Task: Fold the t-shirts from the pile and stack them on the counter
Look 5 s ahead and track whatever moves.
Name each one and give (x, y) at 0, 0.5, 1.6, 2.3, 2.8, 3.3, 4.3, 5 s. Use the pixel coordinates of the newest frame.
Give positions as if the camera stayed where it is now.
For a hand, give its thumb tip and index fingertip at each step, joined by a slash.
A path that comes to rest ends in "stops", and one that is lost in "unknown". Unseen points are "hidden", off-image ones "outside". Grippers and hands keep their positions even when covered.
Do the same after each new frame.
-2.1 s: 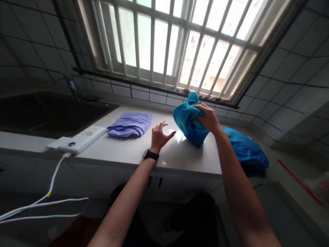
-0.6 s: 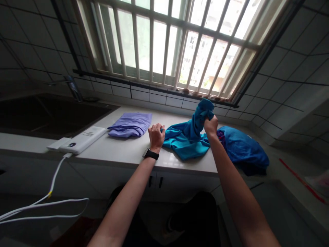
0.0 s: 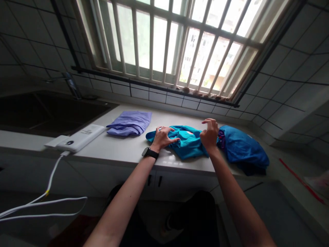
turquoise t-shirt: (184, 142) (185, 145) (180, 140) (179, 134) (173, 153) (174, 150) stops
left hand: (178, 139)/(175, 132) (178, 138)/(178, 136) (182, 104)/(180, 106) (151, 94)/(150, 88) (149, 135)/(153, 127) (155, 114)/(155, 116) (130, 119)/(131, 117) (155, 144)/(153, 139)
right hand: (203, 132)/(200, 123) (188, 140)/(191, 146) (194, 89)/(186, 97) (212, 111)/(209, 103) (192, 133)/(194, 131) (199, 132)/(200, 136) (191, 140)/(192, 136) (182, 129)/(181, 128)

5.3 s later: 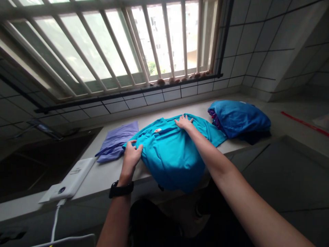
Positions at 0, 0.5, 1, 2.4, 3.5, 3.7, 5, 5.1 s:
left hand: (143, 145)/(138, 141) (118, 149)/(111, 145) (134, 148)/(132, 144) (153, 133)/(151, 132) (151, 133)/(148, 133) stops
right hand: (176, 120)/(180, 116) (178, 128)/(181, 123) (191, 122)/(191, 120) (188, 120)/(188, 118) (214, 126)/(211, 121) (214, 126)/(211, 125) (197, 132)/(197, 132) (197, 129)/(196, 130)

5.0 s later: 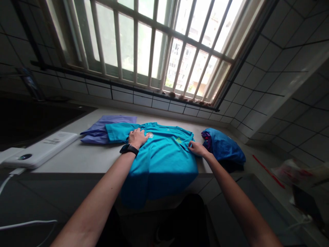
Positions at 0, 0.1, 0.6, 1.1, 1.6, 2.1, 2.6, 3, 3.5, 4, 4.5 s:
left hand: (148, 134)/(143, 133) (148, 134)/(143, 133) (148, 134)/(143, 133) (147, 134)/(143, 133) (148, 140)/(146, 139) (144, 150)/(141, 151) (187, 190)/(180, 194) (204, 205)/(198, 211) (131, 136)/(123, 132) (112, 121)/(112, 121) unknown
right hand: (188, 148)/(188, 148) (189, 146)/(188, 146) (185, 141)/(185, 138) (180, 144)/(179, 139) stops

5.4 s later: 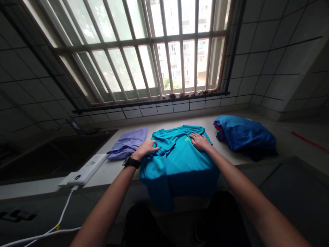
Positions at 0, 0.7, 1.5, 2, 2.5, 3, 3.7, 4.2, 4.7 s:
turquoise t-shirt: (179, 159) (179, 159) (177, 158) (176, 158) (176, 159) (175, 159) (176, 160) (176, 168) (176, 158)
left hand: (159, 148)/(156, 147) (156, 145)/(155, 144) (153, 137)/(151, 133) (153, 141)/(154, 132) (160, 135)/(158, 132) (156, 135)/(155, 132) (160, 141)/(161, 141) (153, 163)/(154, 160) (157, 143)/(157, 139)

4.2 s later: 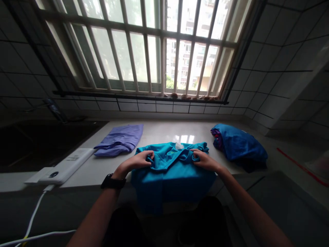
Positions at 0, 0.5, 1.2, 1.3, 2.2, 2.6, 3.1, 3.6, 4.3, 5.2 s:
turquoise t-shirt: (173, 172) (172, 161) (174, 152) (174, 151) (176, 156) (176, 155) (175, 162) (173, 163) (172, 161) (181, 162)
left hand: (149, 164)/(151, 161) (153, 142)/(155, 138) (153, 122)/(149, 120) (151, 122)/(146, 120) (152, 143)/(152, 139) (141, 158)/(142, 155) (135, 167)/(136, 175) (158, 161)/(158, 153) (158, 161)/(157, 153) (165, 169)/(166, 158)
right hand: (194, 162)/(196, 161) (191, 146)/(189, 143) (194, 124)/(196, 124) (199, 124)/(203, 126) (196, 144)/(193, 144) (207, 156)/(208, 160) (221, 159)/(219, 168) (200, 143)/(202, 144) (191, 144)/(194, 140) (188, 140)/(181, 135)

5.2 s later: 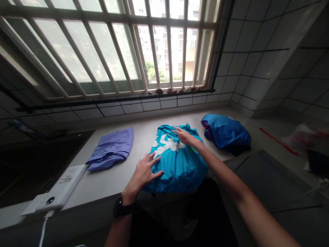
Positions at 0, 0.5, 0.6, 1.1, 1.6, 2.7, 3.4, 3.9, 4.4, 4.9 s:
turquoise t-shirt: (176, 159) (173, 159) (172, 159) (172, 163) (172, 152) (171, 151) (171, 151) (171, 150) (170, 152) (170, 159)
left hand: (162, 169)/(161, 158) (152, 191)/(158, 173) (147, 186)/(159, 176) (144, 179)/(152, 171) (160, 152)/(159, 144) (159, 153)/(156, 145) (158, 153)/(157, 145) (159, 153)/(157, 145) (161, 156)/(154, 151) (158, 166)/(149, 159)
right hand: (180, 137)/(172, 133) (210, 179)/(192, 172) (204, 176)/(189, 172) (195, 167)/(191, 167) (188, 152)/(183, 147) (176, 151)/(176, 143) unknown

